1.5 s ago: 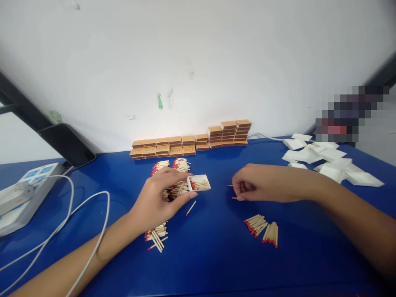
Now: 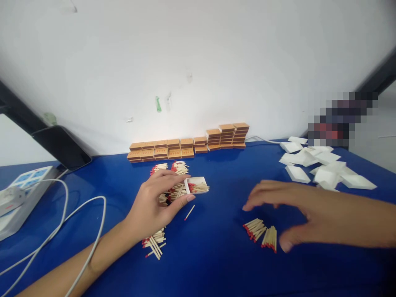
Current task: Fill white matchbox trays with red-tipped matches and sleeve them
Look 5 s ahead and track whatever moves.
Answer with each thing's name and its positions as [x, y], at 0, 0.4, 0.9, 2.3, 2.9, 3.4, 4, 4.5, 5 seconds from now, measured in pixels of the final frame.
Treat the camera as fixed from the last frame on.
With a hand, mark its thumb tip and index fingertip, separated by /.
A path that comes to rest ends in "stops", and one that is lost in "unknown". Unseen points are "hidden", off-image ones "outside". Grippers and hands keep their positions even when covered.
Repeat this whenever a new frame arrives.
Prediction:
white matchbox tray: [196, 186] [195, 182] [190, 181] [187, 180] [186, 179] [185, 180] [186, 180] stops
bunch of red-tipped matches: [262, 233] [255, 226] [208, 176] stops
left hand: [192, 197]/[194, 176] [191, 193]/[190, 175] [187, 191]/[186, 174] [184, 190]/[184, 172] [183, 188]/[183, 172] [183, 188]/[182, 171] [184, 189]/[184, 172] stops
right hand: [278, 243]/[250, 207] [256, 232]/[245, 225] [205, 179]/[208, 176] [215, 173]/[218, 178] [211, 176]/[210, 181] [211, 176]/[214, 179] [213, 174]/[215, 178] [214, 170]/[214, 175] [212, 171]/[211, 174]

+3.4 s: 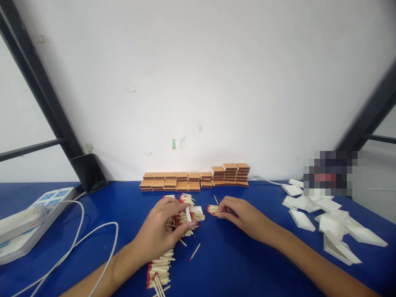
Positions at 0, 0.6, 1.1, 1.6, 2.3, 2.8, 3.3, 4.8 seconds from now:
white matchbox tray: [195, 214] [196, 215] [196, 216] [198, 215] [199, 217] [201, 218] [210, 225] [199, 211]
left hand: [193, 223]/[193, 205] [193, 224]/[194, 206] [193, 224]/[195, 207] [195, 225]/[195, 207] [196, 226]/[196, 207] [198, 229]/[199, 209] [205, 240]/[208, 216] [197, 222]/[195, 204]
right hand: [218, 213]/[221, 216] [221, 211]/[222, 216] [221, 206]/[221, 212] [220, 208]/[218, 210] [220, 208]/[223, 213] [216, 211]/[219, 214] [214, 219]/[216, 221] [224, 217]/[227, 222]

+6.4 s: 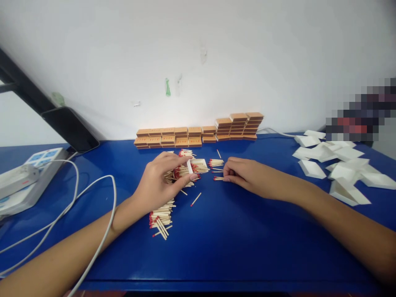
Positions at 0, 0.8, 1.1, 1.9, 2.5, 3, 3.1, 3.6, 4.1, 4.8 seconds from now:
white matchbox tray: [198, 167] [208, 175] [198, 165] [199, 168] [207, 173] [206, 171] [206, 171] [209, 177] [212, 182] [211, 182]
single red-tipped match: hidden [215, 182] [206, 171] [207, 175] [218, 178] [217, 198] stops
left hand: [197, 177]/[195, 159] [204, 186]/[205, 165] [196, 176]/[193, 158] [198, 179]/[197, 162] [205, 184]/[205, 165] [202, 180]/[200, 164] [202, 180]/[200, 165] [206, 186]/[206, 169] [209, 193]/[211, 173] [209, 193]/[211, 172]
right hand: [224, 177]/[228, 181] [225, 163]/[222, 167] [222, 170]/[222, 166] [225, 163]/[227, 168] [220, 166]/[218, 169] [217, 176]/[216, 169] [215, 177]/[217, 170] [216, 175]/[218, 177] [215, 179]/[218, 182] [214, 183]/[218, 182]

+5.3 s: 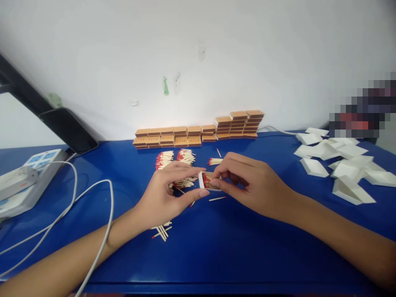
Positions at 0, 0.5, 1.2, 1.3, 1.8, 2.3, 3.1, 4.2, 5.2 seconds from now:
white matchbox tray: [210, 181] [206, 173] [203, 172] [205, 172] [211, 178] [199, 164] [193, 162] [197, 162] [198, 163]
orange matchbox sleeve: [223, 120] [223, 120] [223, 120] [223, 120] [223, 120] [223, 120] [208, 121] [225, 164] [229, 171]
left hand: [208, 194]/[211, 173] [203, 184]/[203, 165] [201, 180]/[199, 163] [202, 183]/[201, 164] [207, 187]/[204, 168] [196, 172]/[192, 157] [192, 170]/[189, 155] [195, 171]/[191, 157] [195, 173]/[191, 160]
right hand: [215, 181]/[218, 183] [218, 177]/[221, 180] [221, 169]/[210, 165] [220, 166]/[212, 167] [217, 166]/[215, 169] [221, 149]/[221, 150] [205, 126]/[210, 128] [224, 176]/[225, 164] [227, 181]/[214, 162]

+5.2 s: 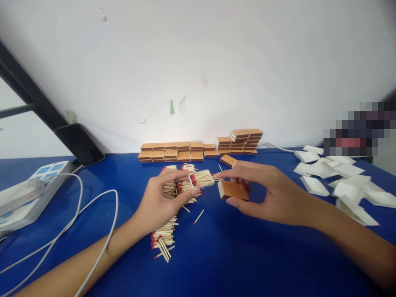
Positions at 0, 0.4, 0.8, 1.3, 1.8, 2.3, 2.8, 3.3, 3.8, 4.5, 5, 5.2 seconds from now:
white matchbox tray: [202, 179] [204, 181] [206, 184] [207, 186] [204, 207] [200, 200] hidden hidden hidden hidden hidden hidden
orange matchbox sleeve: [233, 191] [230, 185] [228, 185] [225, 185] [211, 204] [206, 199] [185, 145] [190, 146] [196, 145] stops
white matchbox tray: hidden hidden hidden hidden hidden hidden hidden hidden hidden [305, 165] [280, 156] [267, 150]
white matchbox tray: hidden hidden hidden hidden hidden hidden hidden hidden hidden [304, 173] [293, 175] [287, 176]
left hand: [200, 189]/[196, 176] [200, 191]/[197, 176] [202, 196]/[199, 180] [203, 201]/[200, 181] [211, 227]/[208, 192] [210, 212]/[211, 184] [175, 171]/[174, 174] [180, 179]/[182, 179] [183, 181]/[187, 175] [185, 183]/[189, 175] [187, 184]/[189, 180] [191, 187]/[192, 180]
right hand: [230, 198]/[217, 179] [227, 197]/[218, 177] [225, 195]/[221, 181] [220, 199]/[219, 181] [216, 207]/[205, 193] [211, 206]/[202, 186] [184, 157]/[183, 150] [189, 158]/[188, 154] [284, 161]/[295, 163] [300, 168]/[299, 162] unknown

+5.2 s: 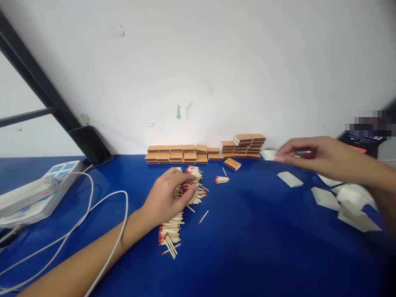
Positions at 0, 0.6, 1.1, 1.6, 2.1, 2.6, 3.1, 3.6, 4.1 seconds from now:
white matchbox tray: [270, 154] [202, 178] [202, 178] [210, 187] [204, 181] [205, 182] [205, 181] [207, 185] [208, 184]
left hand: [198, 188]/[198, 181] [199, 189]/[195, 177] [199, 188]/[194, 177] [206, 198]/[204, 183] [200, 191]/[196, 179] [202, 192]/[198, 179] [202, 191]/[198, 178] [204, 195]/[201, 181] [205, 194]/[200, 181]
right hand: [275, 159]/[276, 162] [226, 179]/[226, 179] [227, 181]/[229, 186] [221, 188]/[220, 190] [227, 182]/[227, 184] [226, 182]/[224, 182] [226, 181]/[227, 184] [227, 178]/[228, 181] [230, 176]/[229, 178]

